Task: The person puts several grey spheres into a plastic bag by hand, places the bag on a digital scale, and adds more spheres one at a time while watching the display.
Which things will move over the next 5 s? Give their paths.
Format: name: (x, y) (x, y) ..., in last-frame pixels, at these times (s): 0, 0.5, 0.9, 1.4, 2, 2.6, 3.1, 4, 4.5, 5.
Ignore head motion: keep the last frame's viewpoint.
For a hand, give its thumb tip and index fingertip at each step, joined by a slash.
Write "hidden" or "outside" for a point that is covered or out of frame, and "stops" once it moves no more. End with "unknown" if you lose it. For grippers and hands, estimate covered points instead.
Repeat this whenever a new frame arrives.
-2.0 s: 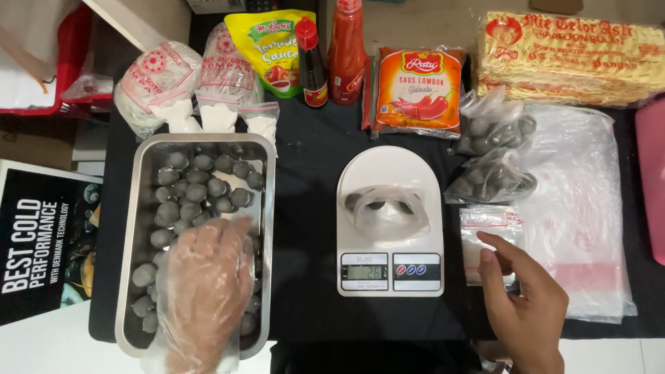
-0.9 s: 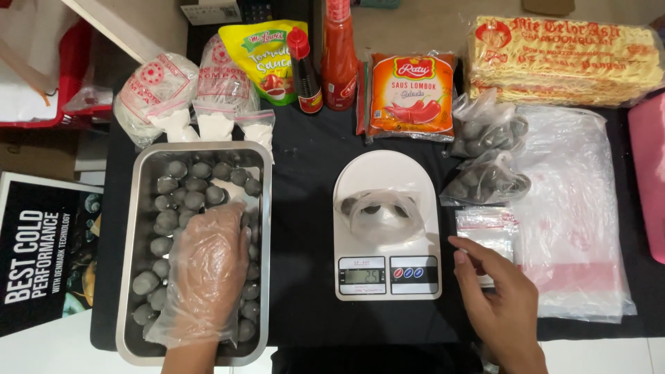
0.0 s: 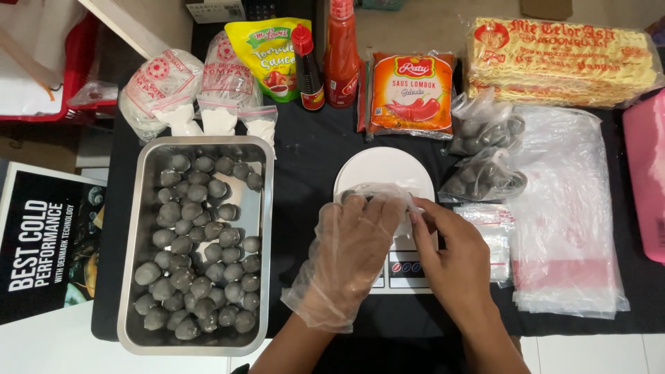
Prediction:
left hand: (390, 223)/(396, 201) (374, 207)/(383, 213) (379, 206)/(368, 189) (358, 207)/(355, 182) (380, 213)/(374, 178) (385, 210)/(377, 174) (368, 207)/(362, 215) (364, 229)/(373, 192) (345, 226)/(365, 208) (331, 228)/(348, 213)

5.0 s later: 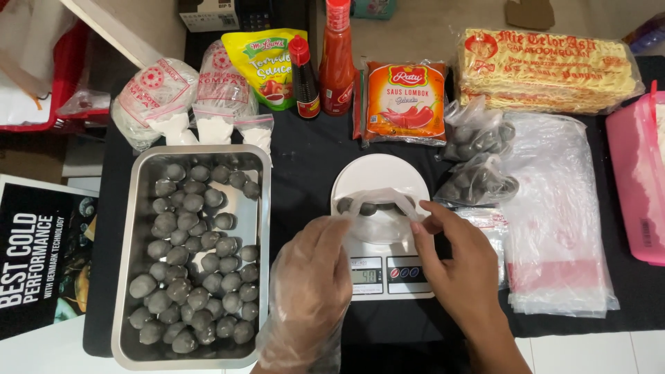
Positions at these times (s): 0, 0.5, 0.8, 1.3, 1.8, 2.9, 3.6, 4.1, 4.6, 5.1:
grey sphere: (249, 273) (249, 273) (249, 273) (249, 273) (249, 273) (248, 273) (308, 255) hidden hidden hidden
left hand: (331, 235)/(348, 220) (244, 264)/(254, 242) (219, 263)/(223, 238) (221, 261)/(222, 237) (241, 279)/(236, 258) (246, 283)/(239, 264) (305, 263)/(314, 240) (383, 240)/(392, 217) (377, 232)/(399, 216) (365, 236)/(385, 215)
right hand: (418, 229)/(423, 204) (494, 257)/(486, 245) (497, 257)/(490, 246) (489, 257)/(482, 247) (488, 259)/(480, 248) (482, 258)/(472, 246) (407, 233)/(420, 208) (415, 226)/(420, 214) (415, 226)/(419, 219) (418, 223)/(420, 211)

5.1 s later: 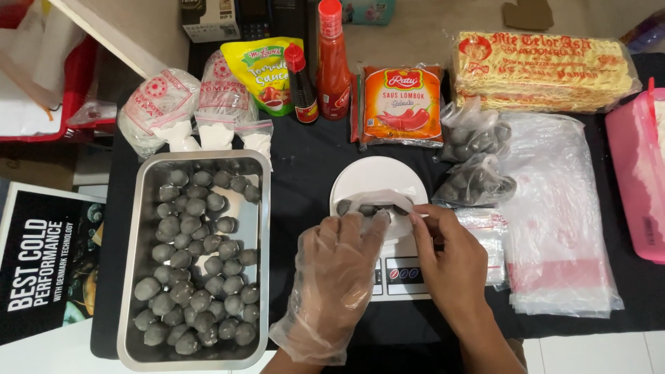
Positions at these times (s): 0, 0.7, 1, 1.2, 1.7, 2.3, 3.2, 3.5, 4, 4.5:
left hand: (362, 235)/(381, 214) (358, 216)/(356, 199) (363, 219)/(352, 200) (340, 233)/(327, 202) (230, 268)/(234, 249) (240, 260)/(231, 234) (242, 280)/(249, 252) (245, 275)/(237, 243) (238, 275)/(239, 258) (325, 255)/(314, 234)
right hand: (415, 222)/(418, 210) (408, 224)/(414, 201) (406, 226)/(412, 201) (430, 234)/(440, 206) (496, 256)/(494, 247) (497, 258)/(494, 251) (485, 256)/(482, 251) (485, 257)/(480, 252) (482, 257)/(476, 251) (412, 257)/(406, 240)

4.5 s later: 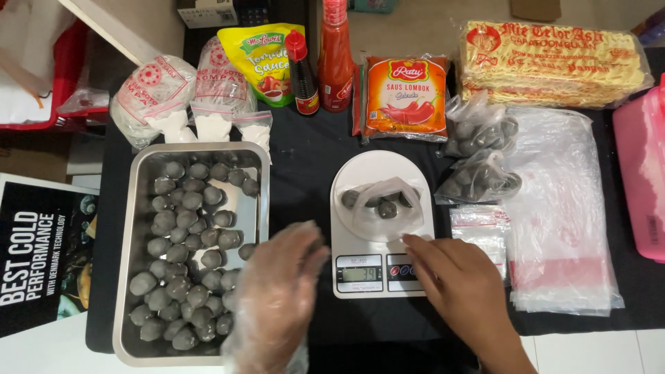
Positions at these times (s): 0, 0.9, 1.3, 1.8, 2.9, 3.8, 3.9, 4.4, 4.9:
left hand: (326, 253)/(315, 232) (372, 219)/(360, 190) (371, 219)/(367, 195) (375, 223)/(366, 204) (270, 254)/(266, 232) (227, 254)/(233, 239) (229, 254)/(233, 239) (249, 252)/(237, 224) (243, 254)/(239, 228)
right hand: (414, 255)/(408, 239) (420, 227)/(428, 219) (414, 221)/(416, 192) (412, 222)/(412, 195) (479, 260)/(474, 243) (506, 259)/(498, 252) (505, 257)/(505, 249) (502, 257)/(505, 254) (481, 251)/(474, 241)

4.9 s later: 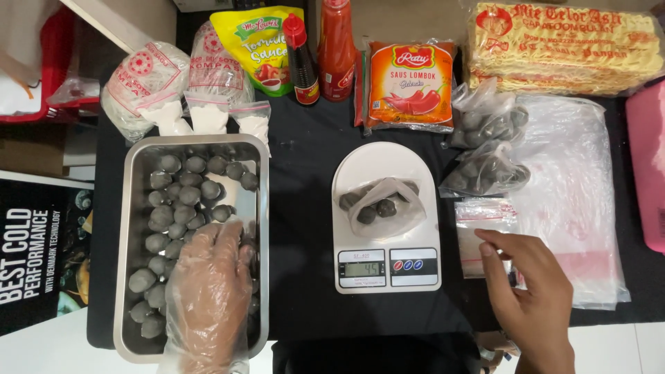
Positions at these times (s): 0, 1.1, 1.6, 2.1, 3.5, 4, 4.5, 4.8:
left hand: (242, 250)/(237, 223) (392, 226)/(414, 207) (394, 258)/(404, 202) (366, 215)/(361, 199) (223, 253)/(222, 234) (202, 254)/(196, 233) (209, 257)/(200, 238) (222, 267)/(215, 250)
right hand: (487, 246)/(480, 236) (420, 218)/(416, 211) (424, 215)/(419, 205) (418, 211)/(417, 198) (486, 250)/(478, 239) (503, 253)/(500, 245) (498, 251)/(492, 243) (496, 250)/(491, 244)

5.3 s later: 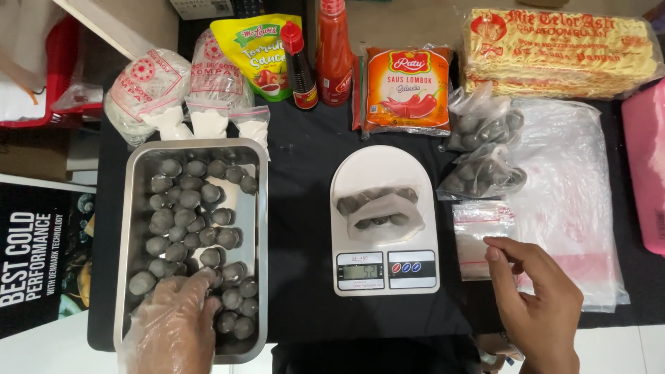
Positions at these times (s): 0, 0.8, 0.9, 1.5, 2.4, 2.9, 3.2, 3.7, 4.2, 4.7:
clear plastic bag of grey spheres: (380, 213) (380, 213) (380, 213) (380, 213) (380, 213) (380, 211) (387, 203) (392, 210) (396, 213) (389, 210)
left hand: (211, 305)/(215, 279) (212, 300)/(219, 269) (212, 297)/(220, 269) (215, 283)/(207, 256) (250, 255)/(242, 232) (378, 260)/(375, 234) (393, 239)/(398, 205) (403, 218)/(376, 176) (396, 216)/(380, 200) (384, 209)/(369, 212)
right hand: (494, 251)/(489, 245) (490, 249)/(484, 243) (490, 249)/(484, 241) (487, 249)/(482, 242) (459, 247)/(453, 237) (416, 212)/(418, 208) (420, 212)/(419, 204) (431, 216)/(417, 204) (420, 216)/(414, 208) (396, 219)/(414, 199)

